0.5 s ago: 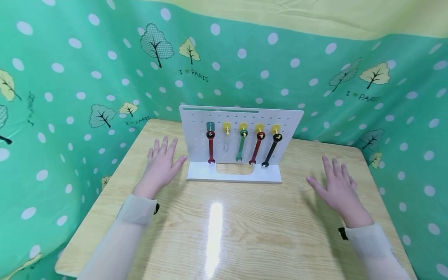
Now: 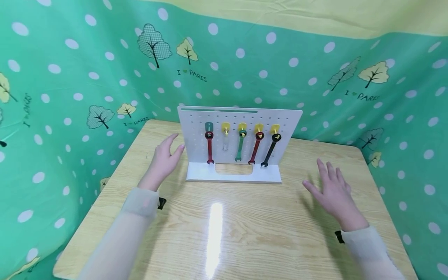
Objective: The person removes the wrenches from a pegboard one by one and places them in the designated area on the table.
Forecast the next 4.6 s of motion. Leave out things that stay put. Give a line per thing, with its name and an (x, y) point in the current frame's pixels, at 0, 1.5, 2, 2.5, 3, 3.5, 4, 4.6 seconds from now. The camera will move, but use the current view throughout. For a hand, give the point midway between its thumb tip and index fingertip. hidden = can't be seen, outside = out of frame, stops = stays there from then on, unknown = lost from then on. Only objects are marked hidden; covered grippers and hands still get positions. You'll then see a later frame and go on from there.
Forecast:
left hand: (176, 138) (182, 128) stops

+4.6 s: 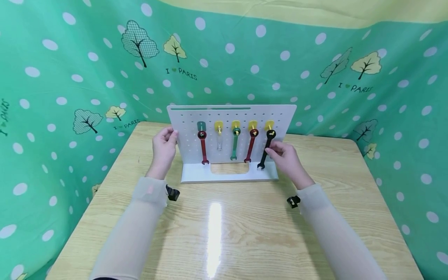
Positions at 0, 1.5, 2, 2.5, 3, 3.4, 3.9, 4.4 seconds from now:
black combination wrench: (267, 149) (270, 159) (271, 161) (270, 161) (272, 159) (273, 161) (278, 163) (283, 166)
right hand: (265, 149) (268, 157) (269, 158) (269, 157) (270, 156) (272, 158) (277, 160) (281, 162)

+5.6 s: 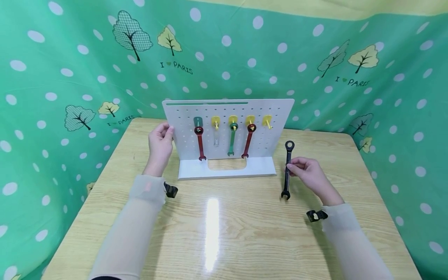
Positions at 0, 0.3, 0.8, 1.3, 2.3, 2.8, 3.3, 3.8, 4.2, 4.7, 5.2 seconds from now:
black combination wrench: (288, 170) (288, 172) (289, 176) (288, 179) (288, 185) stops
right hand: (286, 166) (287, 167) (287, 171) (287, 173) (285, 180) (286, 182) (287, 183) (288, 183) (287, 179) (281, 170) (275, 165)

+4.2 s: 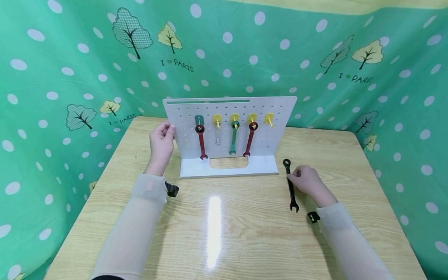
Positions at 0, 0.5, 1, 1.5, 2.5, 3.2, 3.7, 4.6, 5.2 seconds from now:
right hand: (290, 178) (284, 169) (277, 163) (272, 161) (264, 156) (258, 152) (256, 151) (251, 145) (249, 143)

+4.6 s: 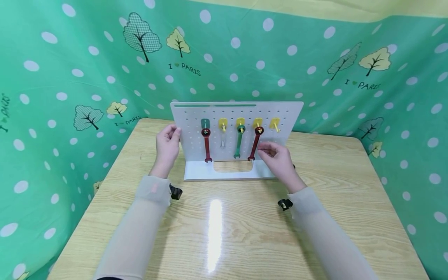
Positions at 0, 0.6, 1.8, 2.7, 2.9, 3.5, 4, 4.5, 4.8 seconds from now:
red combination wrench: (255, 144) (255, 144) (255, 145) (257, 149) (257, 150) (257, 152) (258, 154) stops

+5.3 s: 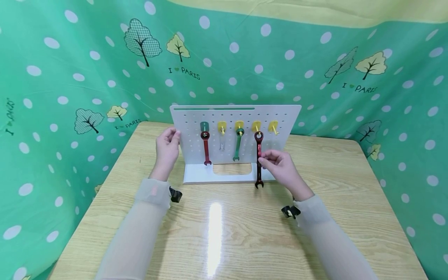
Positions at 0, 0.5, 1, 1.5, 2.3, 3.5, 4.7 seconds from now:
red combination wrench: (259, 159) (259, 160) (259, 160) (258, 159) (259, 157) (278, 161) (300, 173)
right hand: (258, 160) (257, 160) (257, 159) (257, 158) (258, 157) (277, 161) (299, 172)

